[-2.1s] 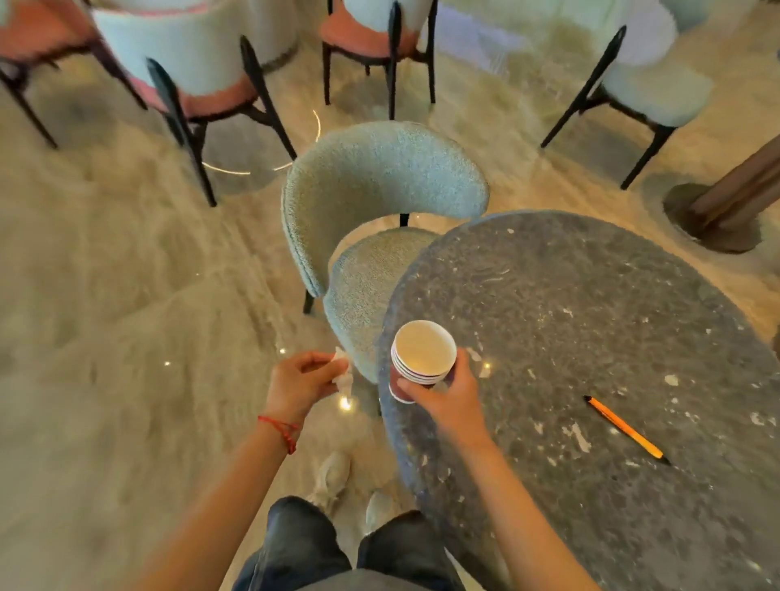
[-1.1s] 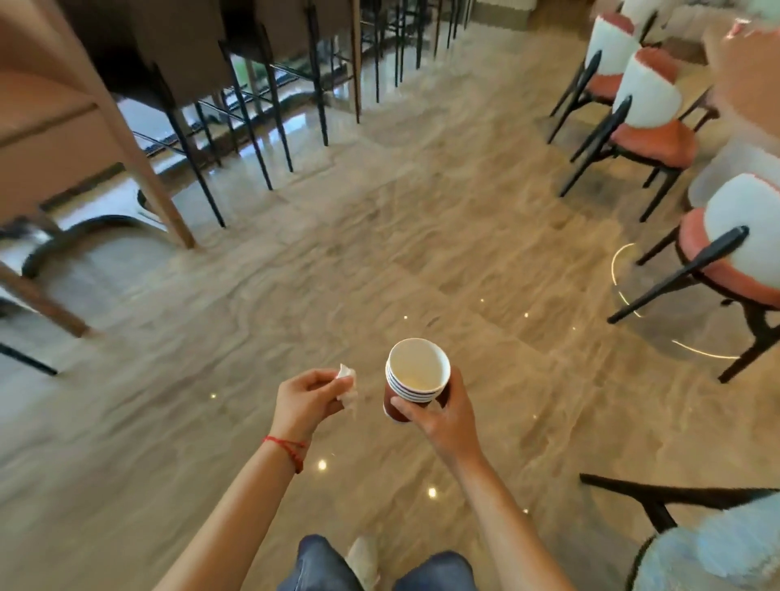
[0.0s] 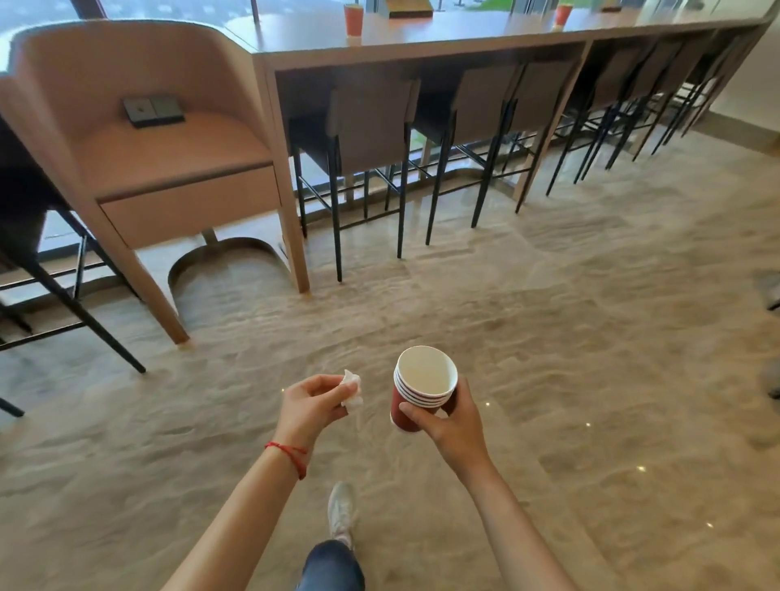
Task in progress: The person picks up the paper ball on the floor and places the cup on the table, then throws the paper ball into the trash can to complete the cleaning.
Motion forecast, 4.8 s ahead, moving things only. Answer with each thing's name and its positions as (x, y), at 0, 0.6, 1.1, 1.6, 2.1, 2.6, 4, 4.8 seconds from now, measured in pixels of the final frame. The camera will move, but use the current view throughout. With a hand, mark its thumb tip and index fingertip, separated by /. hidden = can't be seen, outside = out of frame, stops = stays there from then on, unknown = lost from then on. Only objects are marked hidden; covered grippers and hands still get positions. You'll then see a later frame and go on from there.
crumpled white tissue: (352, 389) (338, 220) (363, 144) (363, 84) (356, 33) (345, 17) (388, 30) (516, 104)
stack of red paper cups: (423, 386) (388, 221) (399, 138) (390, 85) (379, 28) outside (417, 30) (546, 110)
red paper cup: (353, 21) (353, 21) (353, 21) (353, 21) (353, 21) (353, 21) (410, 43) (532, 120)
left hand: (357, 381)/(354, 382) (341, 215)/(339, 216) (365, 140)/(364, 142) (364, 79)/(364, 80) (357, 25)/(355, 29) (346, 10)/(343, 14) (389, 23)/(389, 28) (519, 103)/(519, 103)
right hand: (400, 410)/(427, 377) (370, 236)/(390, 215) (387, 149)/(401, 132) (381, 95)/(391, 78) (372, 34)/(381, 21) outside (405, 36)/(419, 27) (530, 111)/(547, 111)

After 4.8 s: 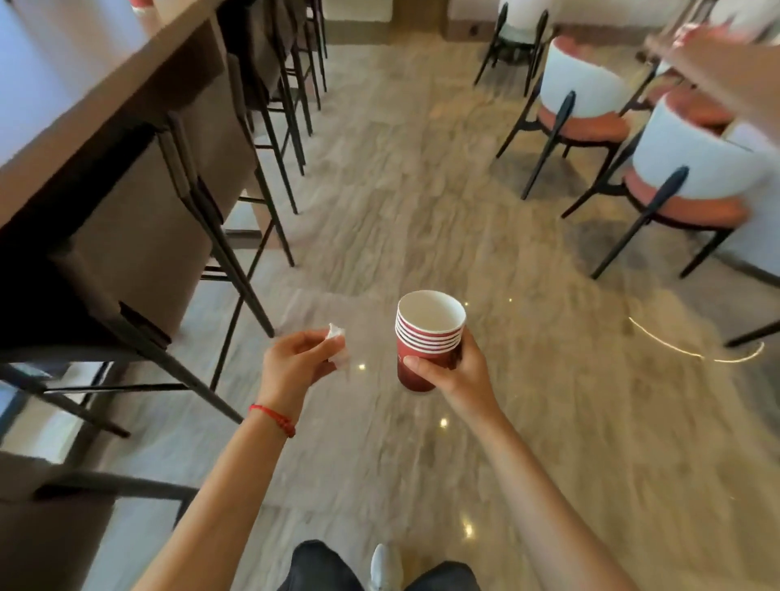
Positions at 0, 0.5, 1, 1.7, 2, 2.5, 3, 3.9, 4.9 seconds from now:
crumpled white tissue: (336, 344) (374, 231) (387, 124) (397, 58) (370, 35) (318, 21) (283, 13) outside outside
stack of red paper cups: (429, 334) (443, 221) (442, 117) (440, 45) (407, 21) (342, 3) outside outside outside
red paper cup: (419, 372) (432, 248) (432, 139) (436, 62) (405, 36) (346, 16) outside outside hidden
red paper cup: (143, 4) (143, 4) (143, 4) (143, 4) (143, 4) (143, 4) (143, 4) (143, 4) outside
left hand: (341, 336)/(341, 337) (377, 225)/(377, 224) (389, 123)/(388, 121) (399, 57)/(398, 56) (372, 33)/(370, 32) (316, 16)/(315, 18) (277, 6)/(276, 8) outside outside
right hand: (404, 362)/(424, 324) (424, 235)/(440, 216) (425, 132)/(441, 114) (431, 53)/(437, 46) (399, 30)/(405, 22) (341, 15)/(339, 4) outside outside outside

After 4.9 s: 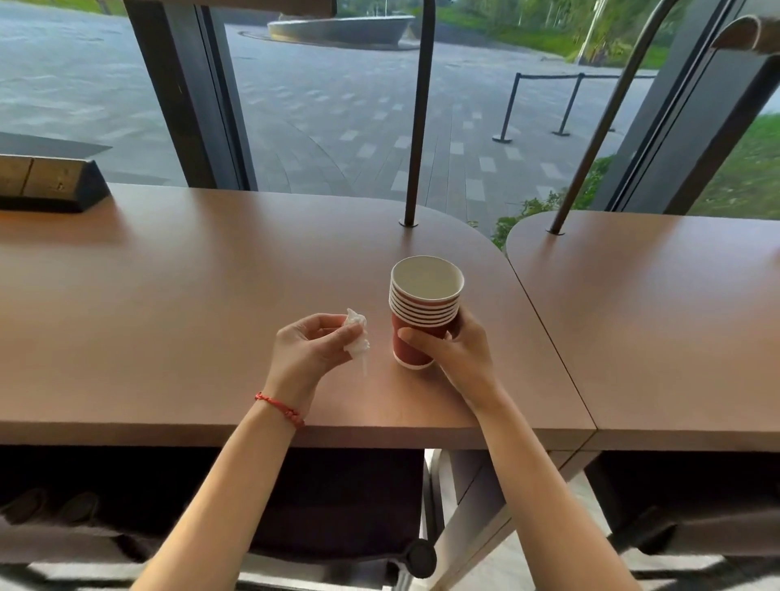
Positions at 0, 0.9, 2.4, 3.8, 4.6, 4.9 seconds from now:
crumpled white tissue: (356, 333) (644, 500) hidden hidden hidden hidden
stack of red paper cups: (425, 303) outside hidden hidden hidden hidden
red paper cup: (416, 346) outside hidden hidden hidden hidden
left hand: (362, 325)/(359, 323) (665, 488)/(659, 486) unknown
right hand: (400, 336)/(422, 297) (741, 578)/outside unknown

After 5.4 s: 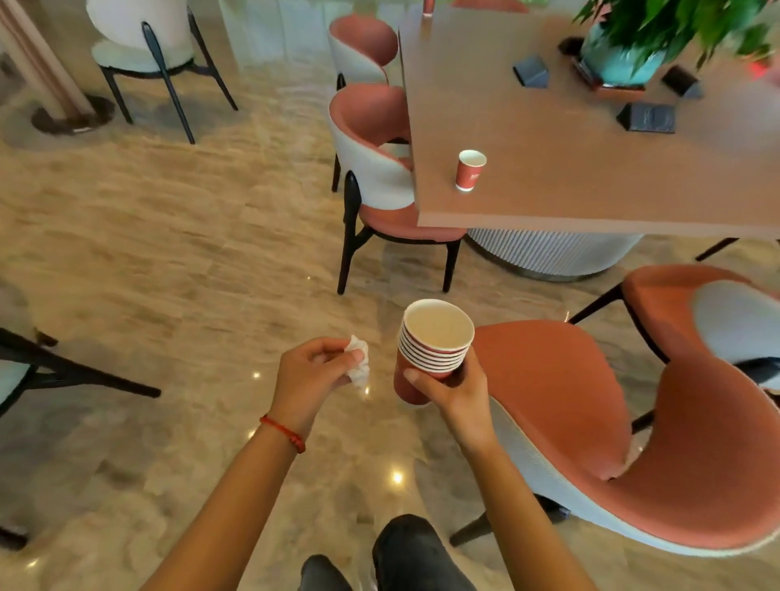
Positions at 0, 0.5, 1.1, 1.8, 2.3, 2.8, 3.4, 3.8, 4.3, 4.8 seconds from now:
crumpled white tissue: (357, 361) (401, 229) (412, 147) (429, 149) (424, 163) (426, 163) (385, 145) (338, 141) (269, 185) (140, 281)
stack of red paper cups: (433, 346) (461, 218) (467, 146) (491, 128) (479, 153) (478, 162) (431, 134) (378, 119) (294, 143) (154, 223)
red paper cup: (414, 385) (445, 246) (450, 163) (474, 141) hidden hidden hidden hidden hidden hidden
red paper cup: (469, 169) (469, 169) (469, 169) (469, 169) (469, 169) (447, 161) (418, 149) (372, 138) (303, 164) (179, 245)
left hand: (360, 351)/(353, 342) (403, 221)/(399, 215) (415, 144)/(414, 137) (431, 149)/(431, 144) (426, 160)/(425, 158) (427, 161)/(427, 155) (386, 141)/(384, 138) (337, 137)/(334, 132) (267, 182)/(264, 181) (135, 278)/(133, 278)
right hand: (406, 373)/(431, 331) (440, 234)/(457, 214) (446, 156)/(467, 142) (471, 135)/(491, 127) (460, 161)/(480, 151) (458, 172)/(481, 158) (414, 150)/(433, 129) (367, 138)/(378, 113) (300, 162)/(292, 141) (173, 242)/(148, 223)

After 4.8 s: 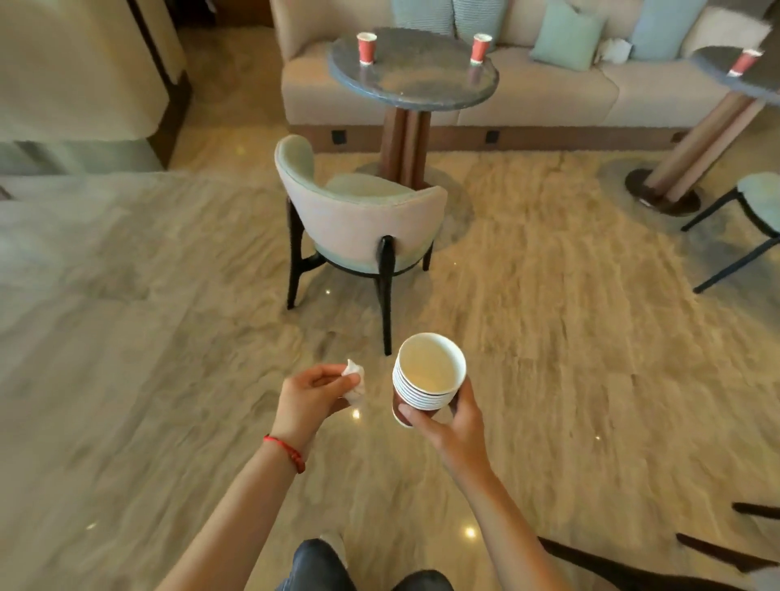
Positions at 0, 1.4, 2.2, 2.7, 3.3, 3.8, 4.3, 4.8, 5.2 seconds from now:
crumpled white tissue: (353, 381) (150, 153) (159, 64) (189, 34) (237, 16) (300, 20) (337, 21) (352, 28) (353, 36)
stack of red paper cups: (428, 375) (196, 130) (193, 46) (215, 22) (260, 13) (319, 22) (357, 15) (376, 24) (375, 45)
red paper cup: (407, 412) (184, 142) (180, 53) (201, 26) (243, 13) (303, 20) (342, 14) hidden hidden
left hand: (358, 375)/(355, 374) (151, 149)/(148, 147) (162, 61)/(159, 60) (191, 32)/(189, 31) (240, 16)/(239, 12) (303, 19)/(304, 17) (340, 20)/(341, 17) (356, 29)/(357, 25) (356, 37)/(358, 33)
right hand: (401, 408)/(429, 366) (182, 146)/(196, 133) (181, 59)/(193, 46) (201, 30)/(216, 25) (245, 20)/(263, 11) (305, 30)/(320, 18) (345, 23)/(360, 11) (365, 31)/(377, 20) (363, 50)/(378, 42)

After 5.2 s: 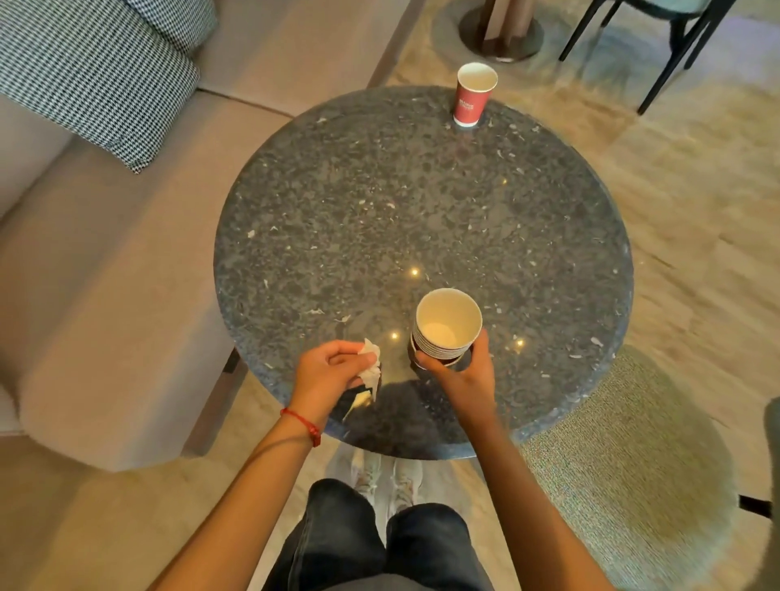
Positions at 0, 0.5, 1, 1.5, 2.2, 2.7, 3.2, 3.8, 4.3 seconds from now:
crumpled white tissue: (369, 366) (375, 375) (420, 373) (527, 485) outside outside outside outside outside
stack of red paper cups: (446, 327) (443, 333) (500, 372) outside outside outside hidden outside outside
red paper cup: (425, 357) (443, 376) (464, 397) (568, 583) outside outside outside outside outside
left hand: (373, 355)/(368, 347) (377, 364)/(372, 357) (428, 362)/(425, 351) (537, 482)/(545, 476) outside outside outside outside outside
right hand: (418, 357)/(454, 317) (415, 362)/(450, 322) (454, 392)/(509, 369) (562, 572)/outside outside outside unknown

